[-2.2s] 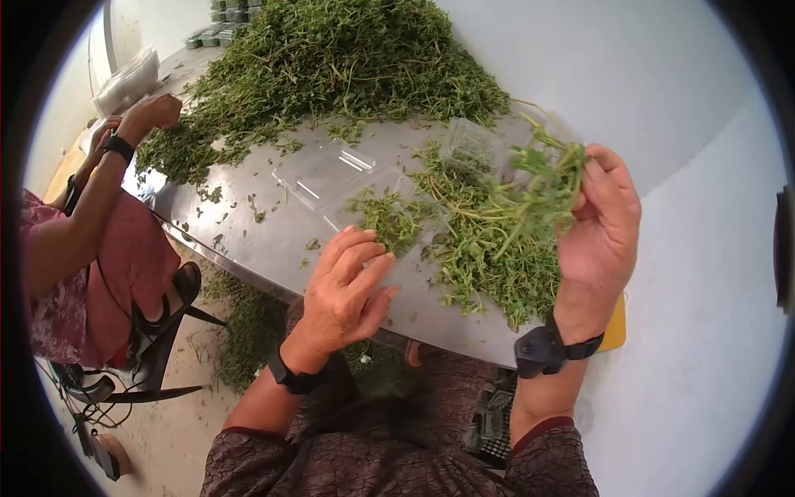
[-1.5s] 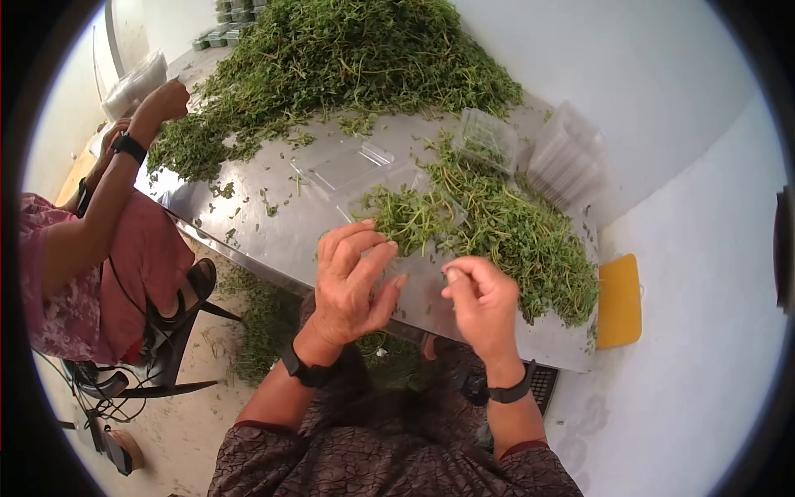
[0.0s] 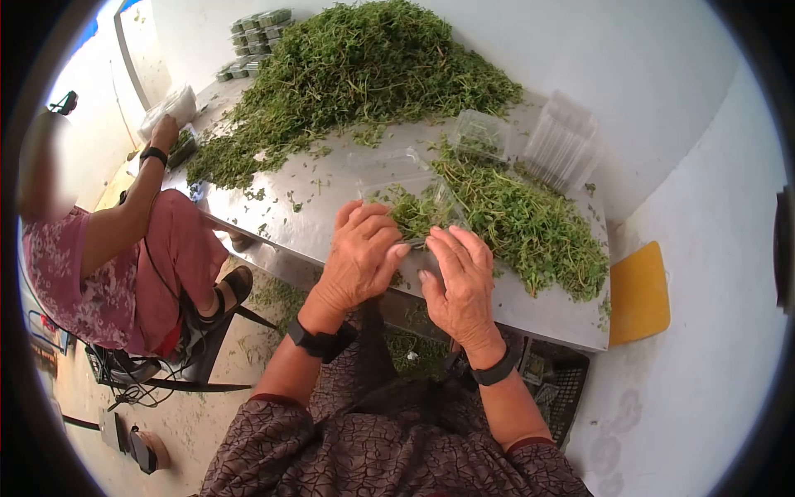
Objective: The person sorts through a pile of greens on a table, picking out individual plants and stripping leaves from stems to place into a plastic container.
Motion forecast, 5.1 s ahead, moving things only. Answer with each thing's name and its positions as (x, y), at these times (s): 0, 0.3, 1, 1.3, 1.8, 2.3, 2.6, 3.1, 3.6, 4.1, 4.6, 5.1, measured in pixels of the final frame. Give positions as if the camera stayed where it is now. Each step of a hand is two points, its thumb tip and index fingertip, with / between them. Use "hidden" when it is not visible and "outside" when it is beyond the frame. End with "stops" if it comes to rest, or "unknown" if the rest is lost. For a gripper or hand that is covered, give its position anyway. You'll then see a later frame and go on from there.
open clear plastic clamshell container: (400, 196) (400, 192) (399, 200) (401, 199) (400, 210) (407, 210) (408, 207) (412, 212) (394, 201) stops
bunch of leafy greens: (412, 216) (412, 214) (413, 219) (406, 219) (400, 230) (431, 229) stops
long green stem: hidden hidden hidden hidden hidden (450, 250) (450, 250) (453, 252) (399, 210) (409, 204) (411, 207) (421, 198)
left hand: (404, 249)/(398, 234) (397, 247)/(391, 233) (420, 251)/(408, 241) (412, 246)/(410, 241) (366, 237)/(388, 228) (403, 276)/(403, 231) (426, 274)/(419, 233) (437, 249)/(438, 238) (383, 204)/(395, 202) (386, 199)/(401, 194) (383, 201)/(398, 197) (406, 214)/(413, 188)
right hand: (428, 275)/(431, 239) (428, 276)/(432, 241) (433, 265)/(444, 228) (416, 257)/(422, 227) (430, 253)/(438, 232) (468, 275)/(471, 253) (470, 264)/(474, 247) (473, 268)/(473, 257) (486, 255)/(491, 235) (418, 215)/(423, 189) (420, 214)/(412, 200) (421, 206)/(417, 195)

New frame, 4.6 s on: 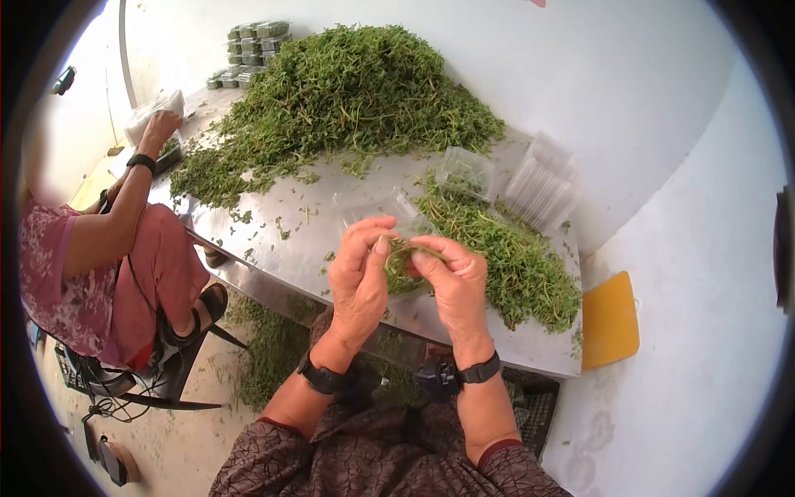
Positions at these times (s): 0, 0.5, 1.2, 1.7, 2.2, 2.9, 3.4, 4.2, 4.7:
long green stem: (405, 246) (415, 238) (413, 252) (373, 236) (396, 251) (421, 259) (415, 249) (398, 254) (356, 242)
left hand: (380, 240)/(394, 236) (401, 253)/(411, 230) (396, 258)/(395, 260) (370, 251)/(373, 257) (388, 255)/(405, 242) (409, 264)/(408, 262) (407, 254)/(406, 248) (402, 250)/(410, 251) (361, 235)/(380, 239)
right hand: (414, 253)/(406, 239) (414, 246)/(411, 235) (423, 256)/(417, 244) (471, 225)/(457, 225) (464, 258)/(451, 255) (445, 258)/(441, 249) (428, 257)/(427, 238) (459, 239)/(449, 236) (446, 256)/(442, 245)

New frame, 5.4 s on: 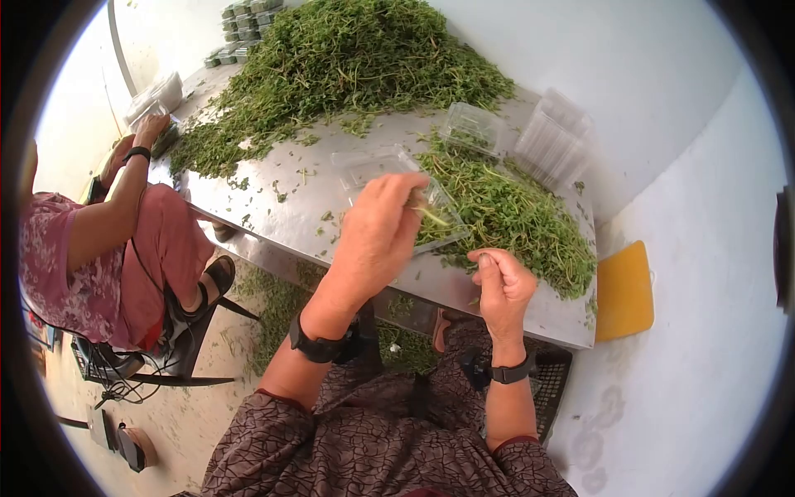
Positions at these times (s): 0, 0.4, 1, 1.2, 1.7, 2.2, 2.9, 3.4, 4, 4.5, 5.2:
bunch of leafy greens: (431, 224) (431, 224) (431, 224) (431, 224) (431, 224) (411, 214) (410, 213) (417, 222) (409, 217) (390, 227) (390, 227)
long green stem: (426, 212) (402, 214) (350, 193) hidden hidden hidden hidden hidden hidden hidden hidden
left hand: (413, 206)/(421, 179) (386, 223)/(409, 195) (352, 199)/(360, 181) (371, 202)/(388, 179) (397, 260)/(408, 230) (418, 264)/(430, 238) (415, 245)/(413, 243) (400, 227)/(403, 222) (406, 260)/(414, 243) (395, 263)/(401, 251) (351, 243)/(358, 230)
right hand: (484, 255)/(473, 255) (482, 262)/(471, 263) (482, 265)/(471, 265) (481, 264)/(471, 264) (480, 261)/(483, 236) (457, 247)/(459, 221) (440, 241)/(440, 219) (462, 239)/(463, 209) (430, 257)/(434, 229) (484, 244)/(497, 218) (570, 259)/(572, 263)

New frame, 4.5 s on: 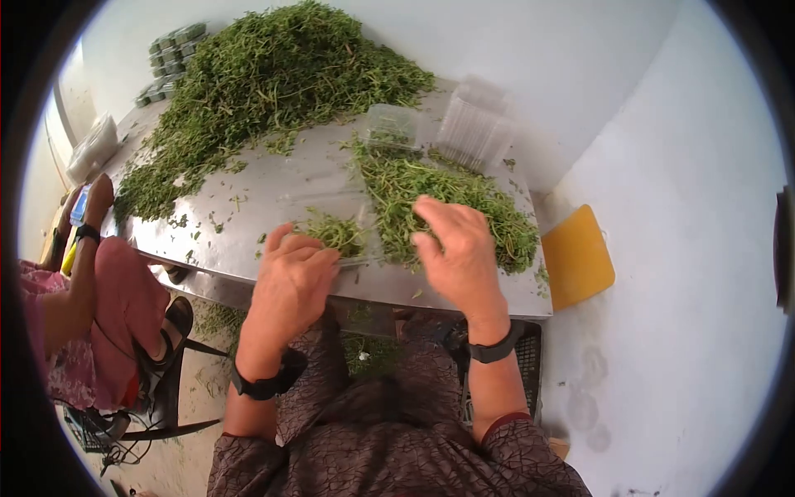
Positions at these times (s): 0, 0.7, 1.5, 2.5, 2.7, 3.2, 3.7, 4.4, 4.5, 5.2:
handful of green sprigs: hidden (486, 228) (441, 198) (446, 183) (417, 186) (339, 213) (311, 235) (309, 239) (310, 237) (324, 234)
left hand: (332, 271)/(335, 259) (287, 259)/(292, 246) (253, 247)/(266, 222) (265, 250)/(269, 227) (265, 250)/(268, 227) unknown
right hand: (414, 236)/(421, 208) (509, 234)/(512, 237) (447, 202)/(463, 201) (459, 170)/(457, 166) (432, 172)/(428, 166) (348, 198)/(343, 190) (333, 231)/(320, 220) (329, 264)/(319, 243) (328, 264)/(317, 247) (393, 262)/(388, 242)

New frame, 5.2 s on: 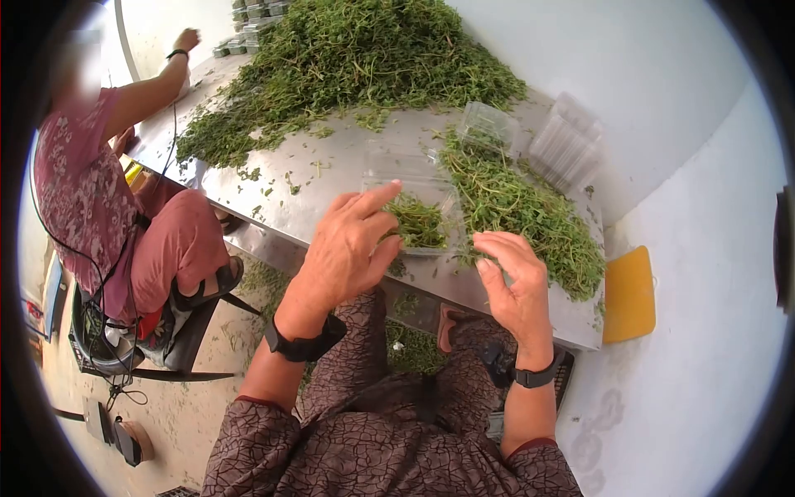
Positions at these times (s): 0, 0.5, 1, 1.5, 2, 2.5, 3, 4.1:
left hand: (390, 244)/(396, 229) (405, 235)/(403, 232) (379, 235)/(397, 190) (357, 248)/(368, 235) (388, 253)/(395, 236) (396, 253)/(388, 240) (353, 259)/(366, 234) (390, 260)/(383, 247)
right hand: (479, 264)/(479, 244) (474, 270)/(475, 252) (487, 266)/(486, 261) (484, 275)/(485, 268) stops

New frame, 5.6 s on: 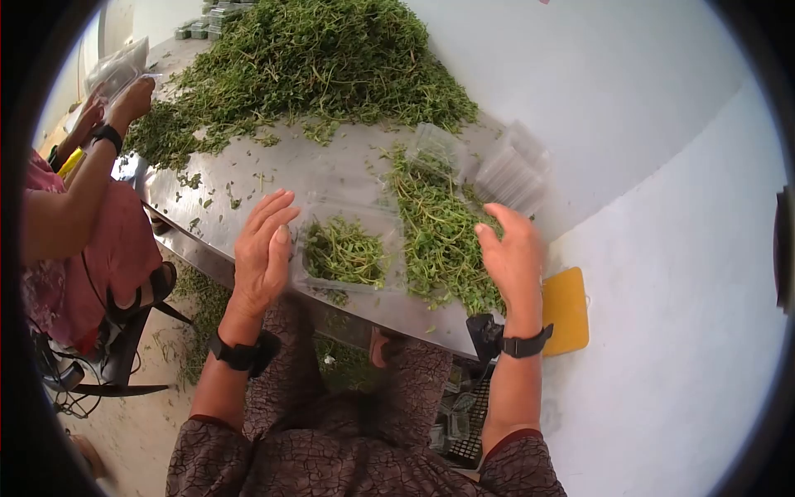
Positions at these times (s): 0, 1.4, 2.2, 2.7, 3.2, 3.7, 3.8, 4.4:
small clump of leafy sprigs: (475, 224) (422, 209) (357, 250) (354, 249) (351, 250) (346, 248) stops
right hand: (485, 226)/(491, 209) (436, 210)/(431, 205) (382, 246)/(376, 220) (386, 248)/(376, 228) (376, 296)/(366, 275) (363, 290)/(360, 276) (361, 289)/(359, 277) (380, 243)/(374, 223)

